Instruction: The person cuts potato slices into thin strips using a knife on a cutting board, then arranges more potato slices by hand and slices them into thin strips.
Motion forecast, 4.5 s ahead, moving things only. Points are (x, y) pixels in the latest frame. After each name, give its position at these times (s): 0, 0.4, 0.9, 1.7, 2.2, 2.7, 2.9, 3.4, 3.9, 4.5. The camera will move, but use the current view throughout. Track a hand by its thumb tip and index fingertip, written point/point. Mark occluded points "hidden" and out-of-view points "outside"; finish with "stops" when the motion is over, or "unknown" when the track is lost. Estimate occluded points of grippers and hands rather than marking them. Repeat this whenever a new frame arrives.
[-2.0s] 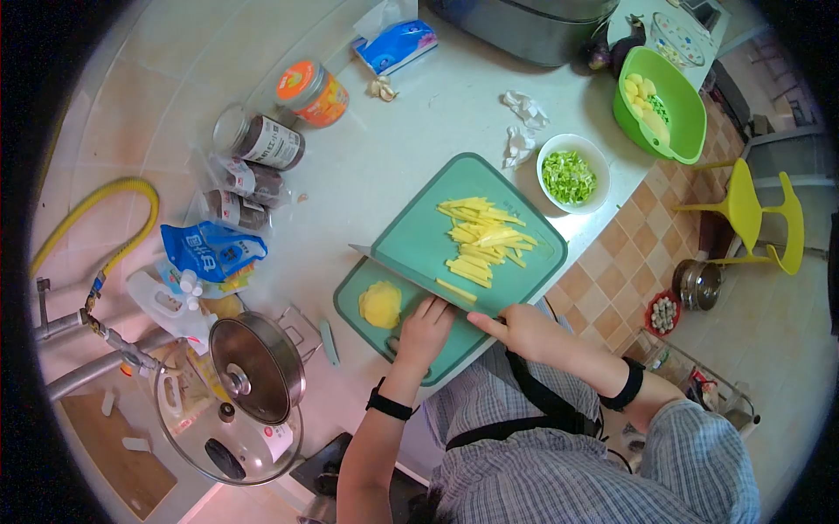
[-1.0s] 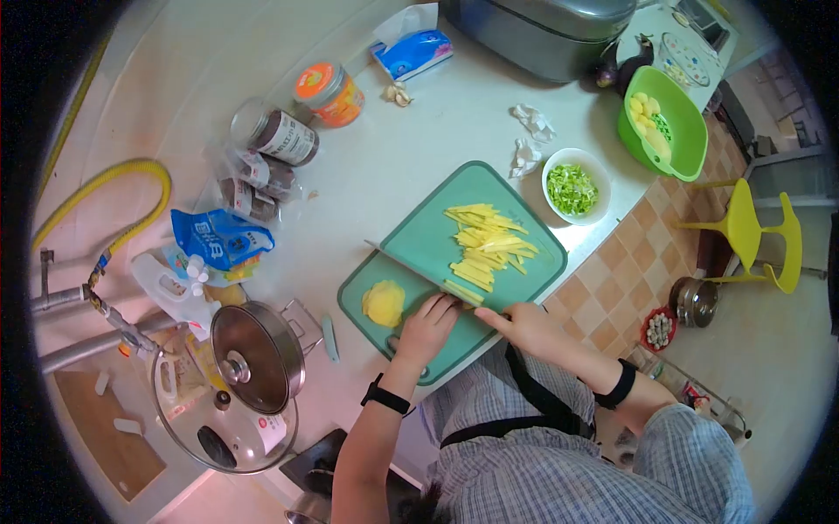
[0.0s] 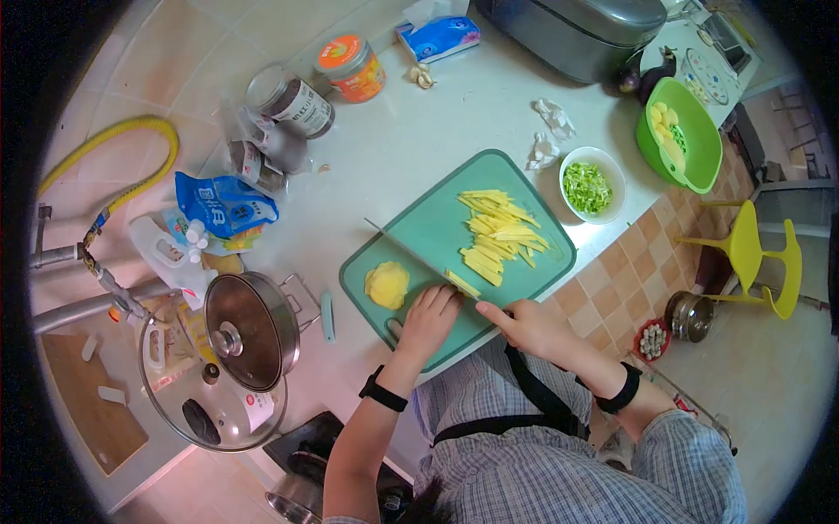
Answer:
kitchen cleaver: (430, 266) (431, 264) (429, 263) (450, 256) (452, 267) (481, 261) (491, 261) (492, 265) (494, 268) (475, 284)
small bunch of potato slices: (458, 288) (458, 288) (457, 288) (462, 288) (459, 288) (461, 273) (455, 267) (466, 270) (468, 273) (460, 281)
left hand: (455, 309)/(457, 296) (453, 308)/(458, 294) (451, 308)/(455, 294) (455, 314)/(460, 300) (463, 299)/(450, 298) (465, 281)/(453, 278) (459, 276)/(448, 274) (467, 278)/(456, 267) (474, 291)/(462, 272) (425, 312)/(418, 300)
right hand: (482, 305)/(511, 337) (480, 304)/(509, 333) (477, 311)/(504, 330) (491, 293)/(515, 323) (499, 302)/(523, 330) (529, 302)/(547, 333) (539, 300)/(557, 334) unknown

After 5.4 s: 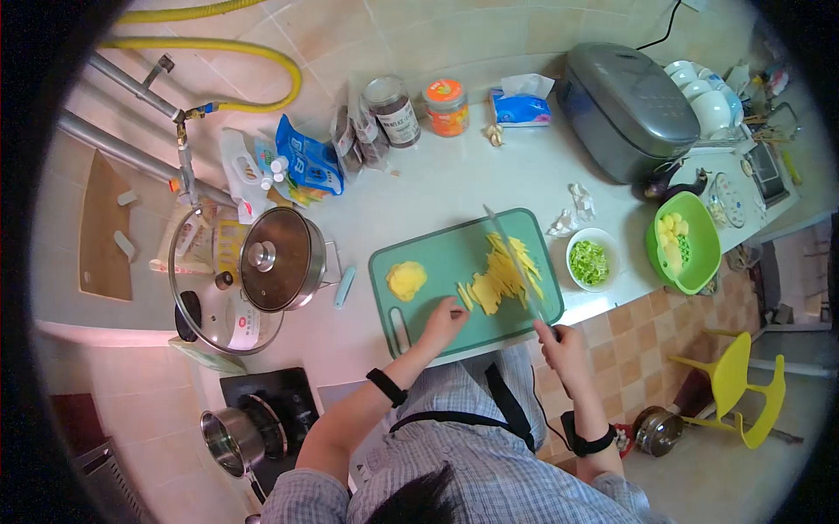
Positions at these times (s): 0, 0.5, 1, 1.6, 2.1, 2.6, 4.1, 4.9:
kitchen cleaver: (518, 271) (529, 266) (509, 276) (519, 272) (516, 273) (507, 270) (477, 279) (478, 279)
left hand: (466, 312)/(459, 299) (493, 310)/(486, 296) (505, 300)/(494, 280) (497, 301)/(494, 288) (474, 306)/(464, 288) (410, 288)/(404, 266) (452, 311)/(443, 294) (449, 316)/(434, 290)
right hand: (537, 323)/(543, 347) (545, 310)/(550, 340) (532, 318)/(536, 349) (537, 315)/(540, 346) (531, 314)/(539, 342) (528, 319)/(535, 342) (502, 326)/(515, 342) (503, 327)/(516, 343)

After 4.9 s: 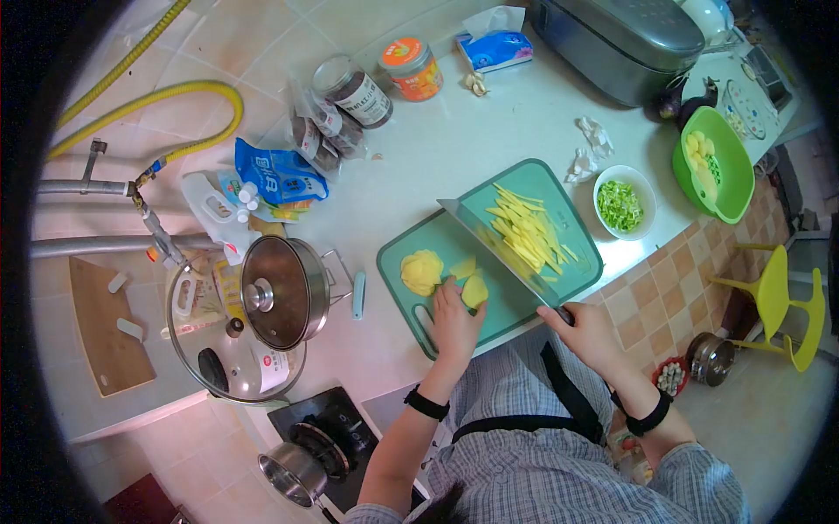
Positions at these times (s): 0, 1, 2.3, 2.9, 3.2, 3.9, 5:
kitchen cleaver: (499, 258) (508, 262) (512, 260) (518, 256) (518, 257) (521, 255) (526, 252)
small stack of potato slices: (473, 291) hidden hidden hidden (470, 300) (470, 300) (488, 281)
left hand: (477, 301)/(454, 278) (460, 274)/(454, 255) (485, 275)/(473, 260) (488, 278)/(481, 265) (469, 276)/(463, 256) (468, 272)/(464, 261) (493, 285)/(485, 279)
right hand: (541, 311)/(558, 322) (547, 314)/(566, 331) (551, 315)/(567, 330) (554, 313)/(568, 324) (555, 314)/(568, 327) (557, 312)/(568, 323) (561, 309)/(571, 316)

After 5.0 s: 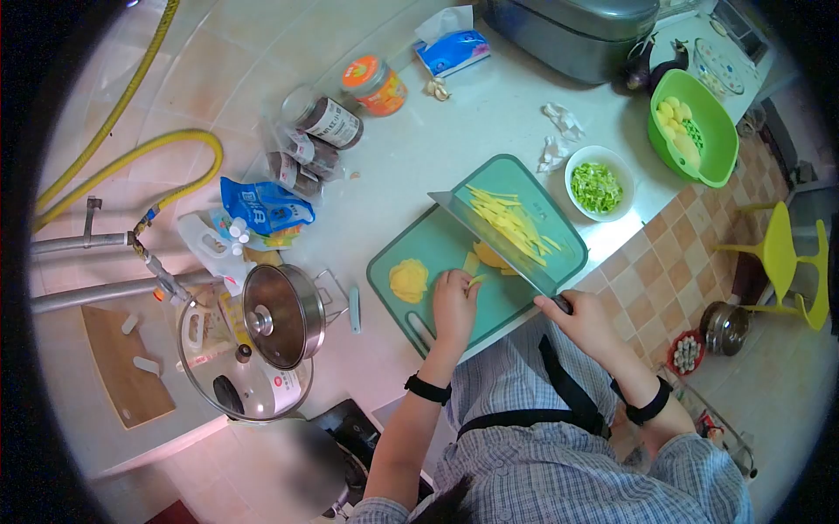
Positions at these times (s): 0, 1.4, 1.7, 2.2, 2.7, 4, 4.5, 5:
kitchen cleaver: (498, 249) (494, 248) (493, 251) (482, 262) (456, 271) (463, 267) (438, 272) (436, 266)
small stack of potato slices: (472, 282) (472, 273) (470, 285) (473, 278) (467, 280) (464, 282) (435, 303) (437, 304)
left hand: (477, 285)/(468, 280) (472, 280)/(463, 274) (468, 291)/(464, 281) (468, 283)/(455, 262) (467, 307)/(463, 294) (462, 307)/(464, 293) (455, 321)/(455, 309) (442, 323)/(440, 311)
right hand: (539, 302)/(555, 307) (537, 300)/(554, 312) (537, 306)/(559, 319) (527, 316)/(546, 325) (494, 309)/(515, 338) (499, 305)/(523, 336) (474, 303)/(499, 332) (469, 298)/(496, 327)

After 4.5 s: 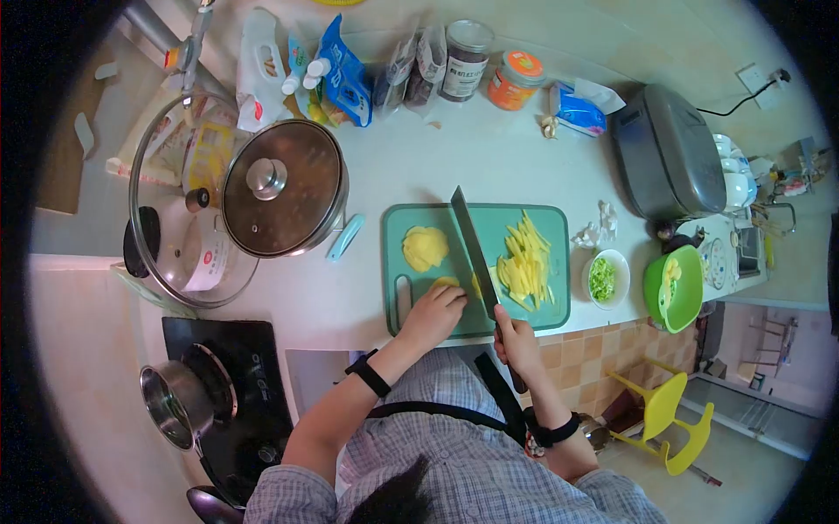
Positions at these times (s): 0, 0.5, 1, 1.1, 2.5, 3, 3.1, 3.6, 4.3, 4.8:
kitchen cleaver: (480, 262) (477, 255) (484, 267) (476, 266) (505, 262) (504, 264) (500, 267) (489, 266) (493, 269) (479, 269)
small stack of potato slices: (447, 284) (448, 286) (447, 287) (447, 287) (475, 289) stops
left hand: (458, 311)/(463, 300) (444, 305)/(450, 294) (431, 308)/(431, 288) (431, 308)/(431, 286) (473, 297)/(464, 288) (466, 299)/(463, 288) (466, 307)/(469, 291) (466, 315)/(473, 301) stops
right hand: (498, 307)/(499, 341) (494, 300)/(494, 335) (504, 313)/(503, 349) (497, 313)/(496, 348) (521, 307)/(518, 342) (521, 311)/(517, 346) (519, 314)/(520, 350) (511, 313)/(511, 347) (514, 312)/(519, 345) (502, 312)/(510, 344)

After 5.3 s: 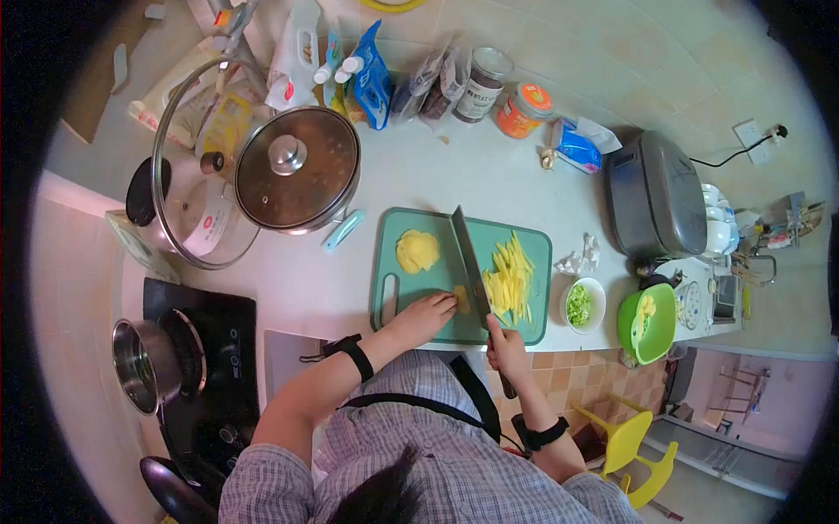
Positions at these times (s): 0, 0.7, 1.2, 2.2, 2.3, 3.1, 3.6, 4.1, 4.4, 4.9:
kitchen cleaver: (473, 274) (464, 275) (477, 275) (468, 274) (468, 265) (464, 265) (506, 265) (517, 280) (521, 277) (514, 277)
small stack of potato slices: (461, 299) (459, 299) (460, 299) (463, 299) (462, 299) (464, 300) (464, 301) (475, 285) hidden hidden
left hand: (441, 320)/(451, 306) (441, 319)/(451, 307) (441, 321)/(452, 307) (445, 318)/(453, 308) (445, 319)/(452, 309) (445, 320)/(454, 307) (471, 315)/(464, 299) (476, 297)/(473, 288) (428, 265)/(439, 233) (421, 242)/(419, 229)
right hand: (490, 315)/(492, 347) (482, 315)/(487, 348) (491, 316)/(495, 348) (482, 315)/(482, 347) (482, 306)/(484, 337) (477, 308)/(473, 343) (519, 315)/(512, 348) (522, 329)/(511, 359) (527, 329)/(518, 358) (519, 329)/(511, 358)

